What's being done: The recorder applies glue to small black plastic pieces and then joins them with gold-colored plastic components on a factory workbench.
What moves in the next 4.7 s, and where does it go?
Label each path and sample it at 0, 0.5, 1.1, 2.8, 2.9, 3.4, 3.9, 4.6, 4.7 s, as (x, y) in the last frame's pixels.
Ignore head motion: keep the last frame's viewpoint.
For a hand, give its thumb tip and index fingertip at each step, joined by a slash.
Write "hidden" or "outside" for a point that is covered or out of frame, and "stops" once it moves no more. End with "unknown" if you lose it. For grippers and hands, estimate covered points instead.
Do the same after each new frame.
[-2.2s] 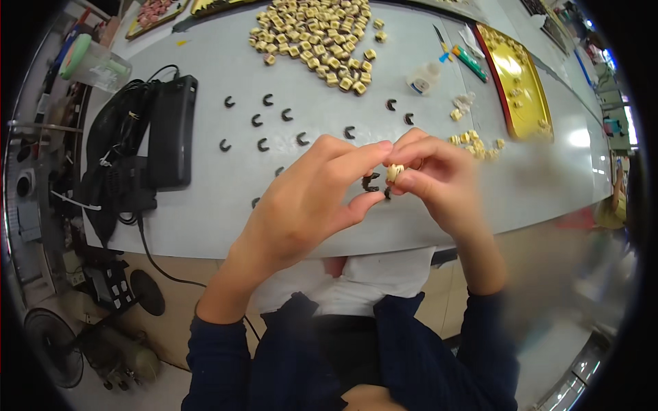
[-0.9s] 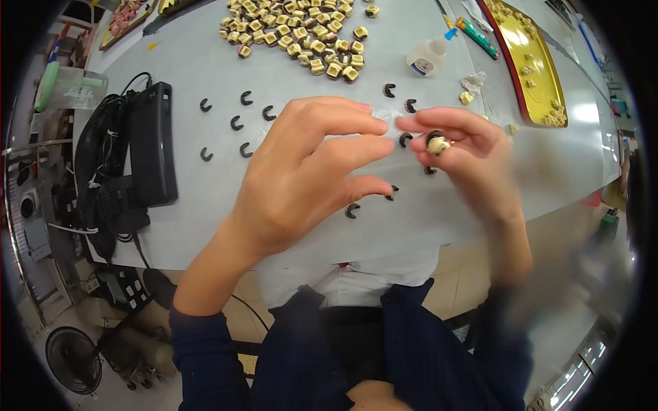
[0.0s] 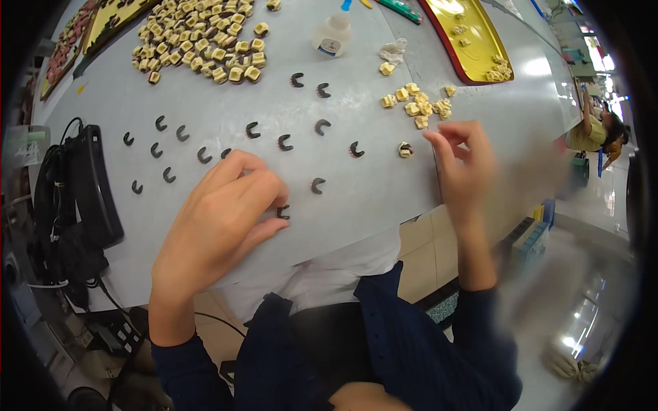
black C-shaped plastic piece: (283, 212) (297, 214) (313, 219) (405, 132) stops
gold plastic component: (422, 121) (409, 159) (327, 216) (408, 134) stops
black C-shaped plastic piece: (318, 186) (318, 186) hidden (335, 197) (335, 200) (336, 208) (447, 148) (428, 126) (428, 126)
gold plastic component: hidden hidden hidden (376, 184) (372, 188) (352, 205) (447, 157) (431, 128) (431, 128)
black C-shaped plastic piece: (356, 150) (356, 150) (356, 150) (356, 150) (356, 150) (356, 150) (356, 150) (342, 149) (346, 147)
left hand: (276, 226)/(279, 204) (296, 220)/(270, 212) (316, 227)/(276, 229) (332, 215)/(294, 208) (333, 219)/(298, 208) (334, 226)/(308, 217) (341, 181)/(347, 158) (336, 162)/(339, 144) (340, 161)/(344, 143)
right hand: (419, 140)/(433, 124) (414, 166)/(411, 147) (334, 220)/(333, 169) (373, 201)/(365, 161) (374, 198)/(364, 159) (358, 210)/(354, 180) (437, 168)/(433, 136) (431, 110)/(447, 107) (430, 111)/(444, 107)

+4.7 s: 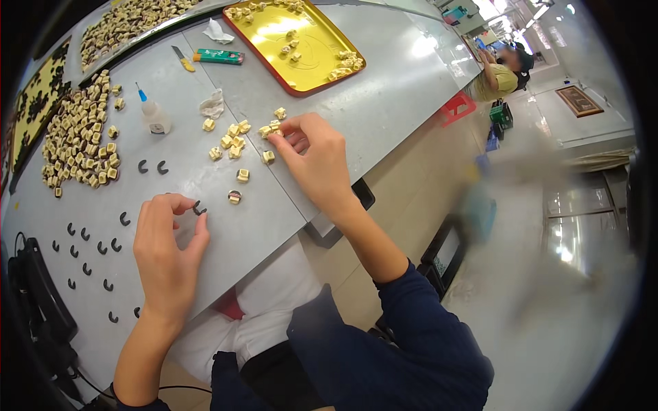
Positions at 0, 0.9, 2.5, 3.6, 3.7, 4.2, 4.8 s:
black C-shaped plastic piece: (198, 208) (240, 212) (273, 143) stops
gold plastic component: (264, 132) (242, 208) (273, 143) stops
black C-shaped plastic piece: (168, 199) (168, 199) (175, 204) (204, 188) (208, 188) hidden hidden
gold plastic component: hidden (248, 138) (266, 130) (201, 184) (204, 184) (188, 207) (205, 218)
left hand: (196, 222)/(186, 208) (225, 229)/(200, 225) (168, 214)/(164, 188) (187, 208)/(146, 205) (187, 211)/(146, 207) (187, 219)/(157, 219) (194, 231)/(175, 240)
right hand: (273, 140)/(286, 129) (248, 208)/(241, 177) (288, 125)/(271, 115) (201, 184)/(197, 170) (202, 183)/(195, 171) (197, 204)/(189, 187) (215, 222)/(196, 205)

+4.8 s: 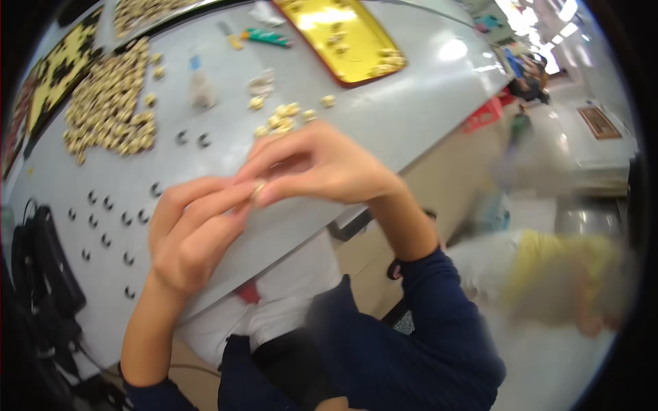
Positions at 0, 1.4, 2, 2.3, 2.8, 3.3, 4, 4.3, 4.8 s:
gold plastic component: (257, 191) (335, 132) stops
black C-shaped plastic piece: hidden (215, 184) (231, 199) (293, 153) (357, 112) hidden hidden hidden (322, 111)
gold plastic component: (328, 101) (340, 106) (243, 196) (253, 203) (355, 115) (347, 113) (334, 111) stops
black C-shaped plastic piece: (204, 140) (204, 140) (204, 140) (204, 140) (204, 140) (208, 141) (231, 166) (232, 167) (239, 177)
gold plastic component: (309, 114) (309, 114) (309, 114) (309, 114) (309, 114) (309, 114) (309, 114) (307, 89) (281, 159)
left hand: (241, 204)/(227, 210) (205, 191)/(183, 183) (230, 213)/(194, 211) (240, 221)/(209, 221) (201, 157)/(193, 136) (207, 154)/(198, 130) (233, 178)/(207, 151) (232, 180)/(203, 151) (241, 195)/(198, 167)
right hand: (265, 197)/(246, 178) (338, 115)/(335, 101) (252, 201)/(249, 179) (259, 212)/(249, 185) (358, 118)/(349, 105) (323, 113)/(315, 99) (318, 105)/(309, 86) (312, 98)/(303, 83) (287, 157)/(276, 137)

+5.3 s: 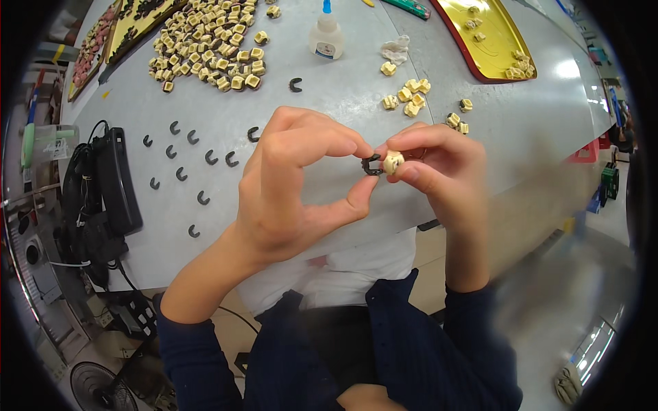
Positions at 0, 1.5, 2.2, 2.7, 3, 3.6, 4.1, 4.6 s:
black C-shaped plastic piece: (371, 164) (444, 90) (448, 86) (452, 80) (454, 76) (458, 68) stops
gold plastic component: (393, 161) hidden hidden hidden hidden (459, 69) stops
black C-shaped plastic piece: (295, 85) (293, 86) (301, 92) (317, 100) (305, 111) (358, 144) (362, 157) hidden
gold plastic component: (424, 85) (424, 85) (424, 85) (435, 84) (464, 78) (411, 138) (366, 154) (385, 176)
left hand: (361, 175)/(351, 144) (294, 96)/(294, 75) (305, 103)/(301, 76) (313, 113)/(309, 84) (299, 126)/(295, 97) (351, 155)/(346, 123) (350, 172)/(345, 139) (359, 187)/(379, 164)
right hand: (398, 168)/(391, 144) (454, 98)/(442, 77) (454, 96)/(446, 68) (443, 94)/(435, 74) (461, 88)/(460, 65) (412, 142)/(406, 106) (370, 162)/(365, 141) (387, 184)/(359, 147)

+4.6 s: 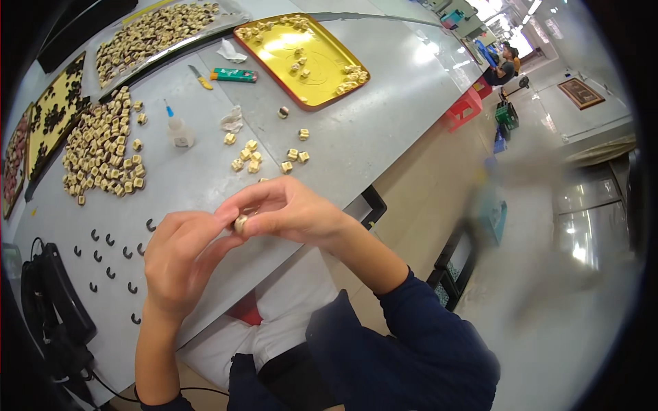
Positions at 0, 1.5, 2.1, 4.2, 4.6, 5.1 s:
black C-shaped plastic piece: (163, 317) (163, 317) (163, 317) (163, 317) (167, 312) (170, 305)
left hand: (230, 239)/(220, 215) (175, 266)/(159, 255) (186, 264)/(165, 251) (165, 319)/(148, 325) (173, 319)/(161, 312) (175, 312)/(160, 303)
right hand: (247, 228)/(221, 210) (247, 139)/(240, 130) (244, 127)/(232, 124) (275, 208)/(261, 195) (305, 180)/(296, 168) (282, 161)/(271, 148)

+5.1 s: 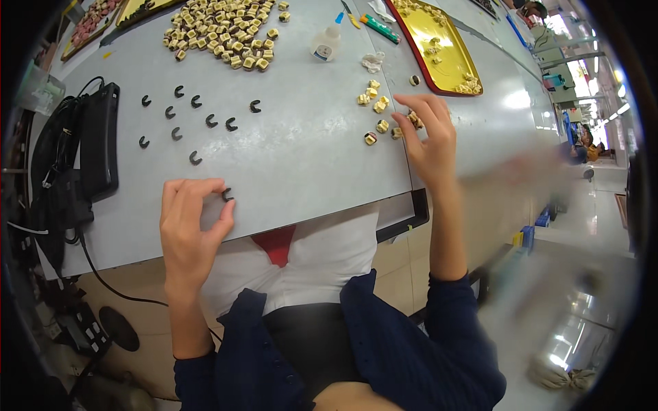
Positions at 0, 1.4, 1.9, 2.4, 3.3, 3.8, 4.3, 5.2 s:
black C-shaped plastic piece: (226, 194) (292, 210) (374, 105) (382, 87) stops
gold plastic component: hidden (312, 204) (377, 111) (385, 88) stops
black C-shaped plastic piece: (175, 193) (175, 193) (175, 193) (175, 193) (176, 194) (237, 159) (252, 146) (276, 127)
gold plastic component: hidden hidden hidden hidden hidden (257, 154) (264, 166) (278, 135)
left hand: (225, 205)/(219, 186) (304, 216)/(277, 202) (255, 183)/(234, 161) (168, 209)/(161, 192) (185, 204)/(175, 182) (258, 178)/(221, 152) (266, 186)/(227, 142) (195, 166)/(182, 149)
right hand: (401, 117)/(399, 101) (319, 209)/(312, 191) (374, 118)/(367, 100) (390, 94)/(377, 73) (390, 80)/(386, 64) (268, 165)/(260, 141) (271, 172)/(258, 145) (279, 142)/(268, 126)

